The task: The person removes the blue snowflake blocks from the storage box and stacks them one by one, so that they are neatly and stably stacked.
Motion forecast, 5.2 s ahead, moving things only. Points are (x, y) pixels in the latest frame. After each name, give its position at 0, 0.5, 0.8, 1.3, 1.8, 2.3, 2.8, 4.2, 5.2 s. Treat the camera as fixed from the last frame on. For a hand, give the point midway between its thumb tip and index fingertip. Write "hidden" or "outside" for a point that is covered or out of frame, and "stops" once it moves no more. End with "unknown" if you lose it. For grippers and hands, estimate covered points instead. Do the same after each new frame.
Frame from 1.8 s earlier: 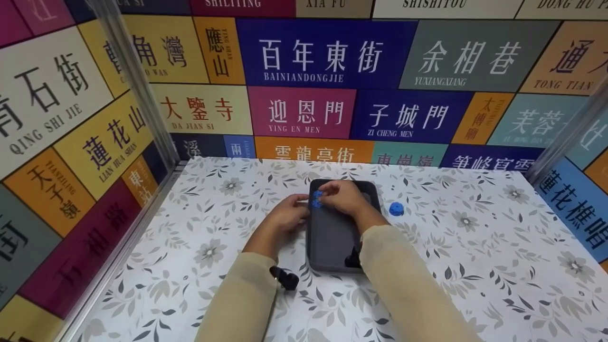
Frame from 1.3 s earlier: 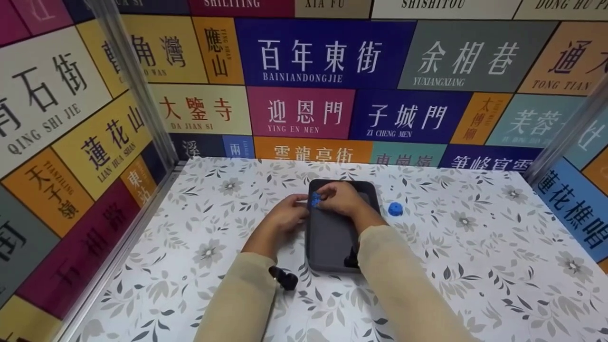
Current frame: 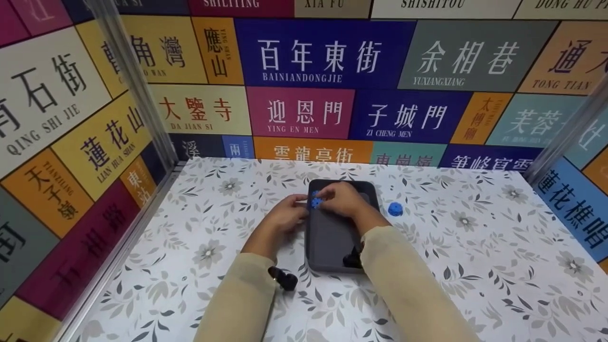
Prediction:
blue snowflake block: (316, 202) (317, 192) (329, 176) (372, 181) (393, 197) (397, 204) stops
right hand: (324, 196) (326, 184) (338, 171) (381, 176) (403, 189) (407, 198) (406, 200) (394, 189) (345, 173)

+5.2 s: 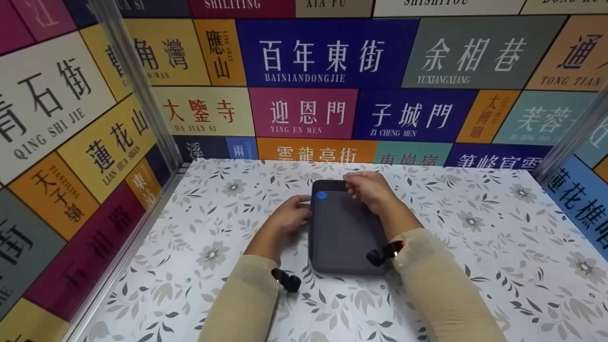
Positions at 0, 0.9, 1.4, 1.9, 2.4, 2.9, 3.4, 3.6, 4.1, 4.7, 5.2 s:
blue snowflake block: (321, 195) (321, 195) (321, 195) (320, 198) (320, 200) (323, 198) (323, 199) (323, 199) (325, 189) (354, 173) (396, 186)
right hand: (349, 173) (336, 181) (330, 189) (329, 192) (327, 193) (328, 193) (330, 193) (332, 192) (334, 181) (365, 165) (405, 179)

